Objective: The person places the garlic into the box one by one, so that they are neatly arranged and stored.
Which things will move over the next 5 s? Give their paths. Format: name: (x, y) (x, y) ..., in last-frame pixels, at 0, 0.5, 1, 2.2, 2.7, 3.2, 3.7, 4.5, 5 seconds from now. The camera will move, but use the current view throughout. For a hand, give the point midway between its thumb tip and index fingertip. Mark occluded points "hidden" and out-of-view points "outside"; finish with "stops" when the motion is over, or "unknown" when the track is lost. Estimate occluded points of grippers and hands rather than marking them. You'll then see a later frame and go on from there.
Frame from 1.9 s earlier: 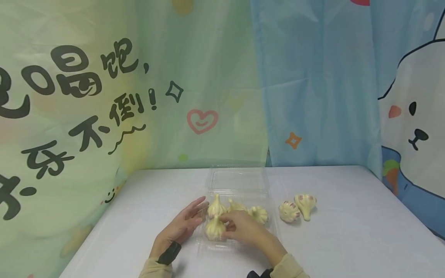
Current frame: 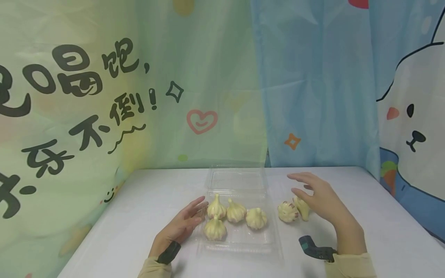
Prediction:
garlic bulb: (302, 206) (302, 206) (304, 205) (306, 201) stops
right hand: (293, 182) (304, 193) (305, 202) (309, 198) (311, 197) stops

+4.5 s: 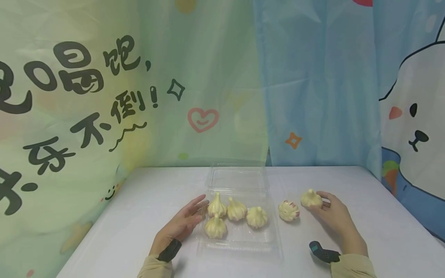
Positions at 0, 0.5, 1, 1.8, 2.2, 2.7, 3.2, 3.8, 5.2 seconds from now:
garlic bulb: (311, 200) (311, 200) (312, 196) (298, 181) (283, 180) (268, 184) (254, 190) (245, 203) (238, 221)
right hand: (316, 196) (316, 197) (318, 193) (303, 179) (288, 179) (273, 183) (260, 190) (250, 200) (245, 215)

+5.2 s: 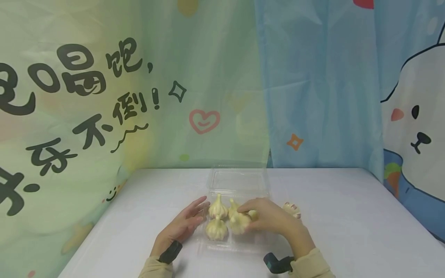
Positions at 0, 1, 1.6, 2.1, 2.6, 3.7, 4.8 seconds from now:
garlic bulb: (239, 222) (235, 231) (235, 233) (236, 233) (237, 233) (237, 230) (240, 230)
right hand: (246, 217) (243, 228) (243, 229) (246, 230) (246, 232) (250, 231) (293, 195)

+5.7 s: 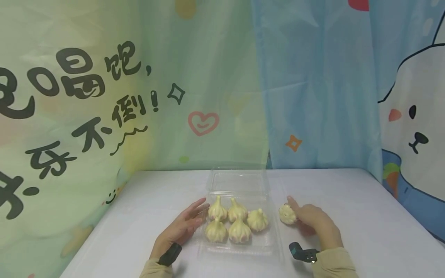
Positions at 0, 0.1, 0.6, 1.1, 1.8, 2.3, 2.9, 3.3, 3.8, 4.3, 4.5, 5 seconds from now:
garlic bulb: (288, 214) (287, 214) (286, 213) (284, 211) (291, 217) (288, 209) (272, 220) (262, 230) (259, 233) (260, 236) stops
right hand: (297, 208) (296, 208) (293, 208) (287, 209) (295, 214) (292, 207) (277, 216) (268, 227) (266, 229) stops

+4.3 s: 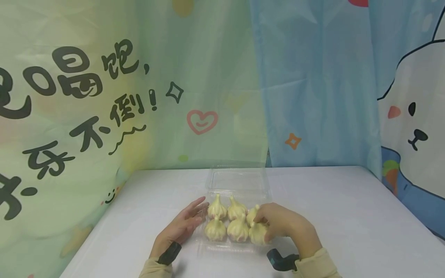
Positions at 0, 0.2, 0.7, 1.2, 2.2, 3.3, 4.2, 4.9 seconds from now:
garlic bulb: (259, 234) (259, 235) (259, 237) (245, 230) stops
right hand: (265, 230) (267, 230) (267, 230) (269, 222) (269, 188) (272, 181) (277, 195) (275, 203)

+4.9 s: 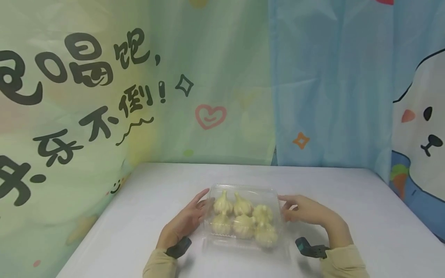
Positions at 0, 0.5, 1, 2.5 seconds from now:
clear plastic clamshell box: (244, 218) (244, 218) (245, 215) (248, 201)
left hand: (212, 198) (214, 206) (215, 211) (220, 199)

